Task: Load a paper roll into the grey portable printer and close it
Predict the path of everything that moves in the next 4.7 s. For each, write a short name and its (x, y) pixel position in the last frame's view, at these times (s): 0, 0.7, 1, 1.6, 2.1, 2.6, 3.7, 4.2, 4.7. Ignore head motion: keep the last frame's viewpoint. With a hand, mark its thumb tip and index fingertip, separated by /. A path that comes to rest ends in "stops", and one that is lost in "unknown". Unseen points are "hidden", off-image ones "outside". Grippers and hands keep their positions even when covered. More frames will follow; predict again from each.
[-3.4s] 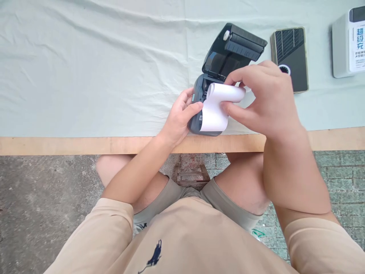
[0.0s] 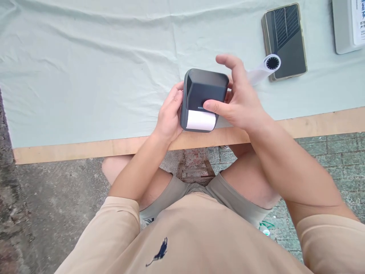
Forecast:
grey portable printer: (204, 99) (204, 98) (204, 97) (204, 91) (205, 95) (202, 90) (202, 87) stops
white paper roll with small core: hidden hidden hidden (206, 93) (210, 95) (231, 82) (291, 79) (290, 80) (288, 83)
thin paper roll with wide black core: (265, 68) (265, 68) (265, 68) (265, 68) (265, 68) (265, 68) (265, 68) (266, 65) (219, 123)
left hand: (180, 84)/(191, 91) (190, 89)/(195, 84) (183, 82)/(195, 88) (184, 81)/(196, 86) (194, 101)/(198, 85) (190, 91)/(194, 85) (191, 86)/(195, 80) (191, 84)/(195, 81) (192, 87)/(193, 83)
right hand: (200, 110)/(212, 60) (206, 103)/(208, 69) (208, 118)/(216, 58) (221, 64)/(232, 77) (211, 98)/(212, 96) (237, 96)/(229, 86) (281, 96)/(294, 70) (255, 80)/(262, 62) (221, 132)/(227, 104)

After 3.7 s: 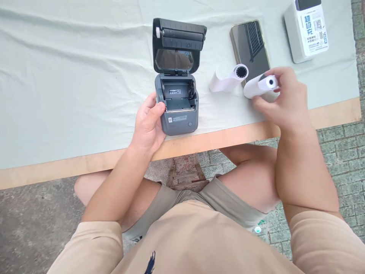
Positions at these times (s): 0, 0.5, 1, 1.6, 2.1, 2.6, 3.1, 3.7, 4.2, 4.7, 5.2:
grey portable printer: (177, 97) (177, 97) (178, 97) (176, 101) (179, 102) (182, 105) (179, 106) (182, 105) (187, 109) (175, 98) (176, 100)
white paper roll with small core: (261, 86) (258, 89) (251, 94) (251, 94) (251, 94) (251, 94) (251, 94) (251, 94) (251, 94) (251, 94) (259, 88)
thin paper roll with wide black core: (233, 78) (234, 76) (181, 141) (171, 104) (170, 105) hidden hidden (176, 108) (190, 114) (216, 115) (214, 116)
left hand: (165, 97)/(170, 91) (165, 95)/(170, 91) (166, 99)/(169, 93) (165, 102)/(170, 93) (181, 121)/(172, 94) (177, 129)/(173, 93) (152, 96)/(168, 95) (162, 104)/(174, 97) (177, 115)/(176, 92) (155, 96)/(157, 87) (160, 99)/(159, 88)
right hand: (255, 101)/(262, 78) (230, 87)/(234, 72) (197, 144)/(198, 117) (183, 107)/(168, 93) (190, 112)/(193, 98) (192, 93)/(196, 73) (176, 115)/(181, 73) (193, 99)/(191, 89) (198, 120)/(193, 109) (218, 123)/(226, 111) (256, 103)/(270, 77)

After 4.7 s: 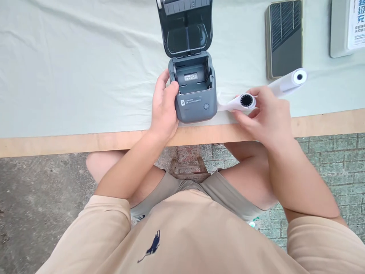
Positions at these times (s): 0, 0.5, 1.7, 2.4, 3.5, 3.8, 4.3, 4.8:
grey portable printer: (193, 82) (194, 85) (202, 91) (206, 92) (204, 95) (203, 89) (204, 93) (194, 83)
white paper roll with small core: (289, 82) (286, 81) (202, 94) (209, 91) (207, 89) (206, 88) (214, 93) (319, 76)
left hand: (174, 77)/(174, 69) (179, 81)/(178, 69) (188, 96)/(185, 72) (196, 112)/(186, 71) (178, 78)/(185, 69) (175, 77)/(184, 68) (197, 105)/(188, 71) (179, 78)/(181, 68)
right hand: (233, 115)/(245, 102) (276, 99)/(298, 70) (201, 99)/(206, 96) (291, 16)/(229, 30) (203, 111)/(203, 74) (227, 79)/(226, 90) (216, 102)/(208, 94) (293, 88)/(310, 70)

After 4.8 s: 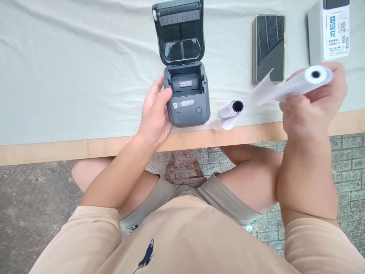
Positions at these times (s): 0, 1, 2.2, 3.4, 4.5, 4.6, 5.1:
grey portable printer: (186, 89) (190, 89) (191, 87) (198, 94) (197, 97) (197, 95) (200, 97)
white paper roll with small core: (302, 83) (279, 99) stops
thin paper roll with wide black core: (232, 110) (232, 110) (205, 97) (199, 92) (200, 91) (200, 90) (202, 97)
left hand: (171, 84)/(173, 74) (185, 100)/(170, 70) (185, 105)/(171, 72) (188, 123)/(179, 75) (171, 91)/(174, 72) (172, 91)/(176, 72) (186, 110)/(183, 79)
right hand: (280, 94)/(294, 78) (237, 119)/(226, 100) (190, 102)/(196, 86) (225, 62)/(228, 22) (200, 106)/(220, 77) (222, 79)/(237, 84) (205, 101)/(200, 92)

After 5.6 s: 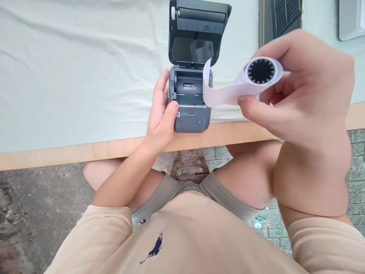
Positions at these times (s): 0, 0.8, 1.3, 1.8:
thin paper roll with wide black core: (255, 78) (237, 96) stops
left hand: (173, 114)/(165, 73) (161, 116)/(158, 78) (159, 114)/(161, 81) (173, 111)/(175, 84)
right hand: (241, 100)/(240, 84) (243, 111)/(249, 66) (229, 135)/(205, 127) (234, 142)/(205, 138)

